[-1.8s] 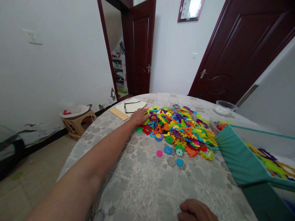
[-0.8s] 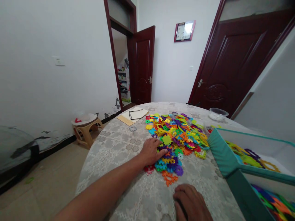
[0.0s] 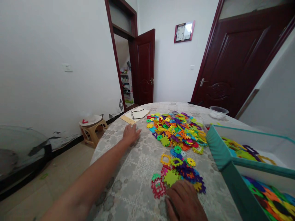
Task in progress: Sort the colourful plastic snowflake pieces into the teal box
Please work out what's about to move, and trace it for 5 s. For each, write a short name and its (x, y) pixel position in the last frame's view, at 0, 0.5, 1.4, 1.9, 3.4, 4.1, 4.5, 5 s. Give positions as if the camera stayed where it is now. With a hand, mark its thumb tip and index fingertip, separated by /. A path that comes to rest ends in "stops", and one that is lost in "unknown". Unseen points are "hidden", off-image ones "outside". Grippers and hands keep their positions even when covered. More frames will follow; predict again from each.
yellow square plastic piece: hidden hidden hidden hidden (198, 177) (185, 190) (167, 176) (182, 190)
light blue square plastic piece: hidden hidden hidden (196, 210) (196, 210) (196, 210) (191, 201) (192, 189)
left hand: (141, 130)/(137, 126) (154, 138)/(153, 135) (174, 204)/(170, 177) (180, 201)/(176, 177) (174, 191)/(178, 188) (182, 201)/(183, 182) (164, 174)/(166, 174) (176, 190)/(178, 185)
right hand: (171, 198)/(167, 196) (171, 195)/(166, 190) (200, 178)/(192, 171) (202, 178)/(193, 169) (207, 174)/(198, 167) (191, 186)/(184, 180) (195, 206)/(190, 186) (197, 188)/(200, 200)

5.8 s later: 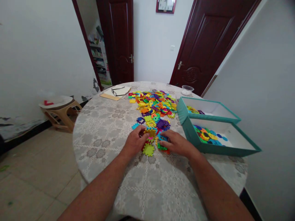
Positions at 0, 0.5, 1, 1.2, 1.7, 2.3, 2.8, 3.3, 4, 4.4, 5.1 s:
yellow square plastic piece: (151, 133) (155, 136) (182, 111) (195, 102) hidden hidden hidden hidden hidden hidden hidden
light blue square plastic piece: (162, 137) (157, 132) (191, 109) (203, 99) hidden hidden hidden hidden hidden hidden hidden
lime green gear piece: (148, 150) (148, 150) (148, 150) (148, 150) (148, 150) (149, 143) (158, 134) (156, 138) (161, 129) (154, 140) (197, 103)
red gear piece: (143, 144) (143, 144) (143, 144) (143, 144) (143, 144) (143, 144) (143, 144) (147, 145) (148, 136) (151, 146) (193, 104)
left hand: (148, 134)/(148, 132) (152, 137)/(155, 135) (150, 139)/(152, 135) (149, 142)/(151, 139) (150, 140)/(148, 140) (139, 126)/(142, 132) (143, 129)/(145, 134) (148, 141)/(153, 137) (152, 141)/(150, 131) (154, 142)/(154, 131) (146, 135)/(149, 131)
right hand: (161, 142)/(160, 139) (155, 139)/(156, 140) (186, 112)/(186, 108) (200, 102)/(202, 97) (154, 150)/(154, 143) (149, 151)/(150, 145) (164, 131)/(159, 132) (160, 132)/(157, 130) (165, 129)/(164, 125) (156, 141)/(152, 138) (196, 105)/(196, 102)

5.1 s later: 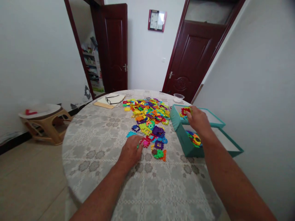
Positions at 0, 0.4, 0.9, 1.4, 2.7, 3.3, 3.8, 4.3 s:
light blue square plastic piece: (131, 134) (131, 134) (131, 134) (131, 134) (135, 135) (136, 137) (140, 138) (141, 137)
left hand: (142, 144)/(144, 139) (145, 150)/(145, 148) (144, 143)/(144, 145) (148, 151)/(146, 150) (137, 138)/(134, 131) (137, 140)/(139, 132) (141, 142)/(140, 133) (142, 140)/(140, 132)
right hand: (187, 112)/(187, 110) (163, 145)/(159, 143) (160, 148)/(157, 139) (158, 142)/(157, 143) (158, 143)/(156, 139) (157, 144)/(153, 142) stops

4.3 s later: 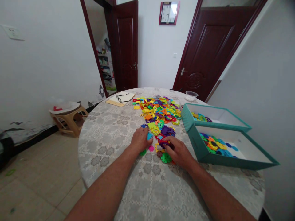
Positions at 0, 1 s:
purple gear piece: (167, 145) (171, 138)
red square frame piece: (162, 142) (173, 133)
left hand: (151, 139)/(149, 131) (157, 135)/(158, 133)
right hand: (166, 146)/(162, 143) (173, 138)/(170, 129)

